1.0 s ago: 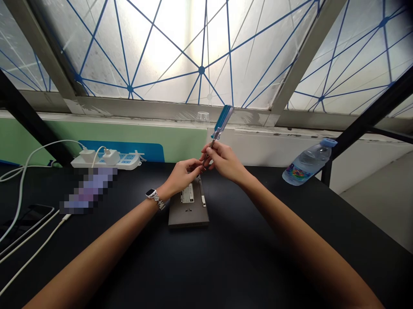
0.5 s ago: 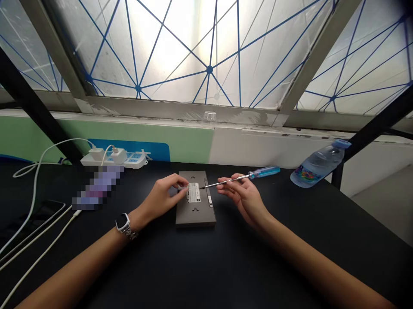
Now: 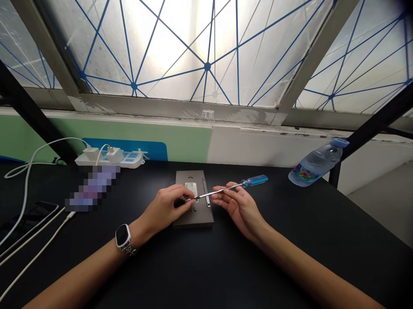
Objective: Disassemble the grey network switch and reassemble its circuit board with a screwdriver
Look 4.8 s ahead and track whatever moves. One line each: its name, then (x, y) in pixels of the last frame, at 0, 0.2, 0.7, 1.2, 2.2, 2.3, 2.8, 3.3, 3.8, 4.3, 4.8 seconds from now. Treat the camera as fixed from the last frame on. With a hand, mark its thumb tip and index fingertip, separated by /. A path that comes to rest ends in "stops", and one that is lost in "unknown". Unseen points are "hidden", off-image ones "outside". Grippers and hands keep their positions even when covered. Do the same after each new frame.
blue-handled screwdriver: (235, 186) (235, 187) (232, 189) (231, 189) (244, 181) (242, 181) (241, 194) (238, 184) stops
grey switch base with circuit board: (193, 198) (193, 198) (193, 198) (193, 198) (193, 198) (193, 198) (193, 198) (196, 198) (205, 177) (229, 228) (215, 218)
grey metal switch cover: hidden hidden hidden hidden hidden hidden hidden hidden (205, 156) (229, 227) (217, 217)
left hand: (192, 200)/(194, 202) (193, 200)/(194, 203) (193, 201)/(198, 198) (189, 197)/(192, 201) (161, 181)/(161, 174) (175, 187)/(172, 172) (189, 196)/(180, 174) (187, 193)/(184, 183) (175, 183)/(186, 166) (198, 202)/(201, 199) (198, 203)/(199, 191)
right hand: (223, 188)/(230, 186) (222, 188)/(229, 187) (222, 190)/(229, 188) (223, 189)/(229, 188) (235, 176)/(235, 181) (233, 179)/(235, 187) (241, 195)/(247, 201) (206, 203)/(208, 193) (221, 197)/(225, 170) (230, 206)/(227, 204) (222, 199)/(228, 191)

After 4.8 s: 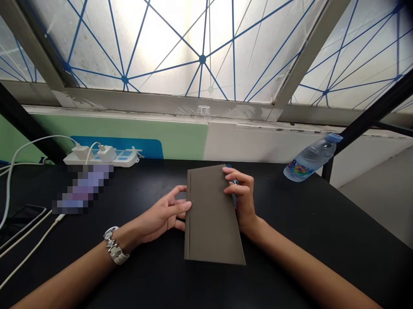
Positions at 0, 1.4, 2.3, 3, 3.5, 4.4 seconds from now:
blue-handled screwdriver: (234, 181) (234, 181) (243, 183) (226, 151) (212, 144) (210, 144)
grey switch base with circuit board: (212, 216) (196, 208) (195, 208) stops
grey metal switch cover: (214, 215) (194, 165) stops
left hand: (194, 201)/(195, 189) (189, 197)/(182, 191) (187, 188)/(181, 175) (194, 173)/(201, 177) (196, 174)/(202, 176) (203, 173)/(206, 175)
right hand: (218, 196)/(225, 188) (203, 170)/(201, 164) (235, 178)/(246, 182) (215, 145)/(224, 149) (207, 143)/(213, 145) (201, 148)/(211, 147)

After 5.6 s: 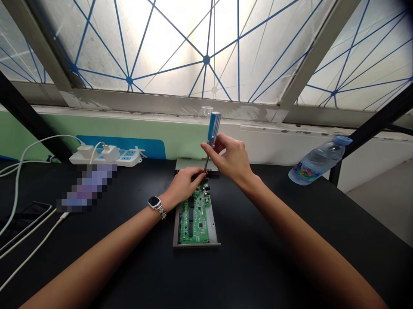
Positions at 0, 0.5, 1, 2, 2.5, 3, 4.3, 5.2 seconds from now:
right hand: (202, 145)/(217, 153) (207, 148)/(203, 149) (201, 147)/(216, 153) (204, 163)/(205, 165) (202, 163)/(201, 164) (204, 162)/(205, 163) stops

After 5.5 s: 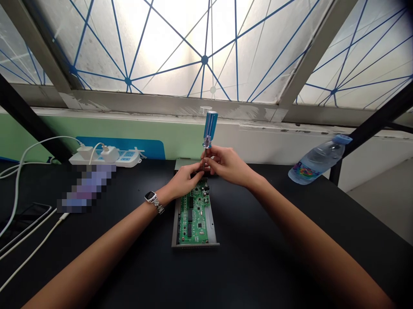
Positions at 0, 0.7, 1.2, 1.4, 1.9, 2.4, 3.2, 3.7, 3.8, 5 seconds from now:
blue-handled screwdriver: (207, 144) (208, 144) (208, 145) (209, 146) (206, 144) (203, 144) (208, 142) (251, 174) (250, 175) (236, 185)
small silver screw: hidden hidden hidden hidden hidden hidden hidden (203, 189) (202, 189) (193, 195)
left hand: (207, 171)/(212, 170) (209, 173)/(207, 172) (207, 173)/(210, 175) (208, 173)/(208, 176) (206, 173)/(207, 175) (206, 174)/(201, 177) (207, 173)/(204, 176) (186, 192)/(188, 188) (185, 194)/(188, 190) (189, 197)/(191, 199)
right hand: (207, 161)/(204, 162) (203, 160)/(205, 165) (206, 162)/(200, 162) (202, 164)/(199, 158) (202, 161)/(199, 164) (201, 165)/(201, 168) (203, 158)/(200, 158) (228, 178)/(240, 176) (229, 180)/(239, 178) (225, 185)/(234, 185)

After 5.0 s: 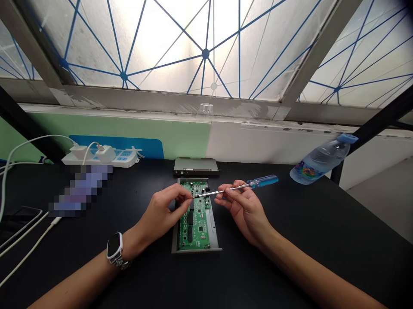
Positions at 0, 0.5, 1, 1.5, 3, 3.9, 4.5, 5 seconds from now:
blue-handled screwdriver: (239, 187) (239, 185) (239, 185) (239, 186) (206, 147) (205, 147) stops
grey switch base with circuit board: (195, 215) (195, 215) (195, 215) (195, 215) (214, 220) (214, 219) (216, 220) (218, 221)
small silver screw: (194, 197) hidden hidden hidden (135, 194) stops
left hand: (189, 199)/(191, 202) (182, 195)/(185, 196) (134, 190)/(134, 191) (144, 192)/(146, 189) (201, 215)/(202, 215) (200, 215)/(202, 215) (201, 215)/(204, 216) (203, 216)/(206, 216)
right hand: (228, 187)/(236, 186) (228, 185)/(232, 183) (228, 185)/(233, 186) (227, 186)/(231, 186) (196, 154)/(200, 164) (197, 150)/(205, 150) (196, 149)/(209, 156) (200, 148)/(201, 155)

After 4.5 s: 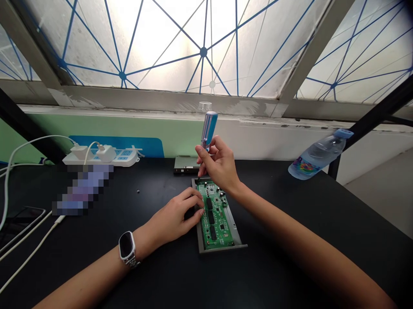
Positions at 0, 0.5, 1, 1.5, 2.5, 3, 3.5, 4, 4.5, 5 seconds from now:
right hand: (196, 146)/(209, 153) (200, 145)/(201, 152) (199, 145)/(216, 148) (198, 146)/(207, 144) (202, 145)/(201, 147) (198, 148)/(204, 146) (196, 152)/(207, 150) (196, 159)/(203, 162) (198, 158)/(195, 161) (195, 162)/(200, 166)

